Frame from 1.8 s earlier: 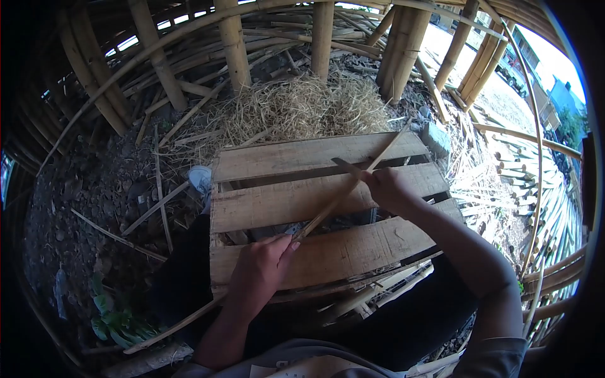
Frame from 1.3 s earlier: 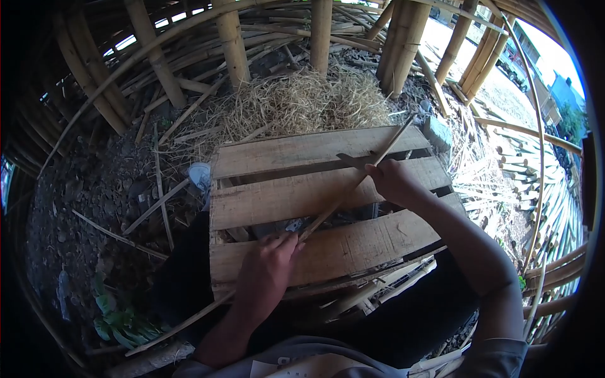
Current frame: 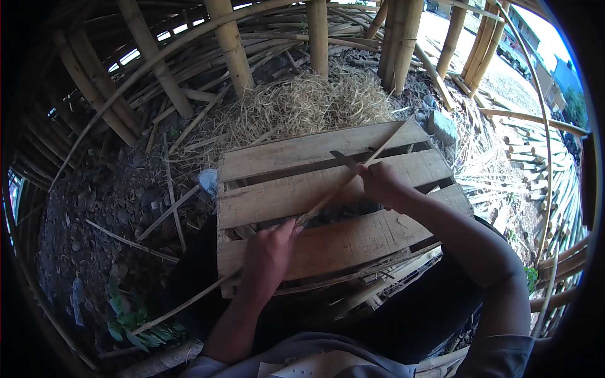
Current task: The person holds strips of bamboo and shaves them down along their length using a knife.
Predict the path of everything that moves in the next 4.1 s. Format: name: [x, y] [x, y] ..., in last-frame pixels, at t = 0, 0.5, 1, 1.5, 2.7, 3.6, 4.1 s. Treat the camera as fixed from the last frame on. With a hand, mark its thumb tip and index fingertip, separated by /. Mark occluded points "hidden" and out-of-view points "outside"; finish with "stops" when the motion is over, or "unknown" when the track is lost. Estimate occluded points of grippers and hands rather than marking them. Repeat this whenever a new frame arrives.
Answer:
knife with pink handle: [356, 166] [354, 167] [343, 179] [361, 156] [367, 156] [322, 199] [328, 195]
right hand: [357, 168]/[369, 192] [355, 170]/[366, 196] [345, 179]/[357, 200] [362, 159]/[367, 179] [366, 157]/[366, 178] [329, 204]/[334, 232] [334, 197]/[344, 221]

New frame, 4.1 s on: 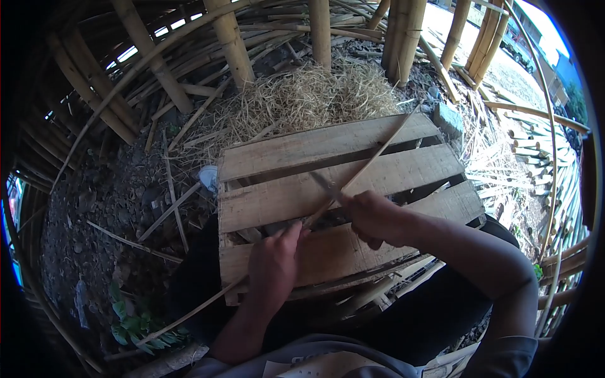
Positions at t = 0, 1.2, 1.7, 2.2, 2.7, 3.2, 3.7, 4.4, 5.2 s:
knife with pink handle: [337, 195] [337, 186] [365, 135] [379, 143] [374, 150] [371, 156] [365, 162] [360, 168] [345, 185]
right hand: [344, 198]/[354, 223] [327, 204]/[334, 206] [359, 160]/[360, 165] [386, 141]/[395, 162] [370, 154]/[384, 176] [377, 155]/[391, 181] [366, 160]/[382, 185] [364, 170]/[377, 191] [347, 181]/[368, 211]

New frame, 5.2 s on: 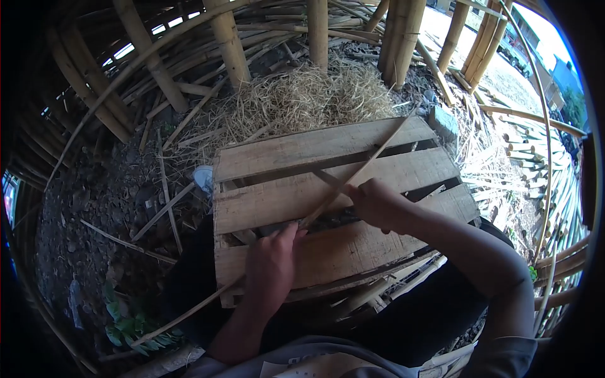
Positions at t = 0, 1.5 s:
right hand: [344, 183]/[364, 213] [356, 199]/[353, 190]

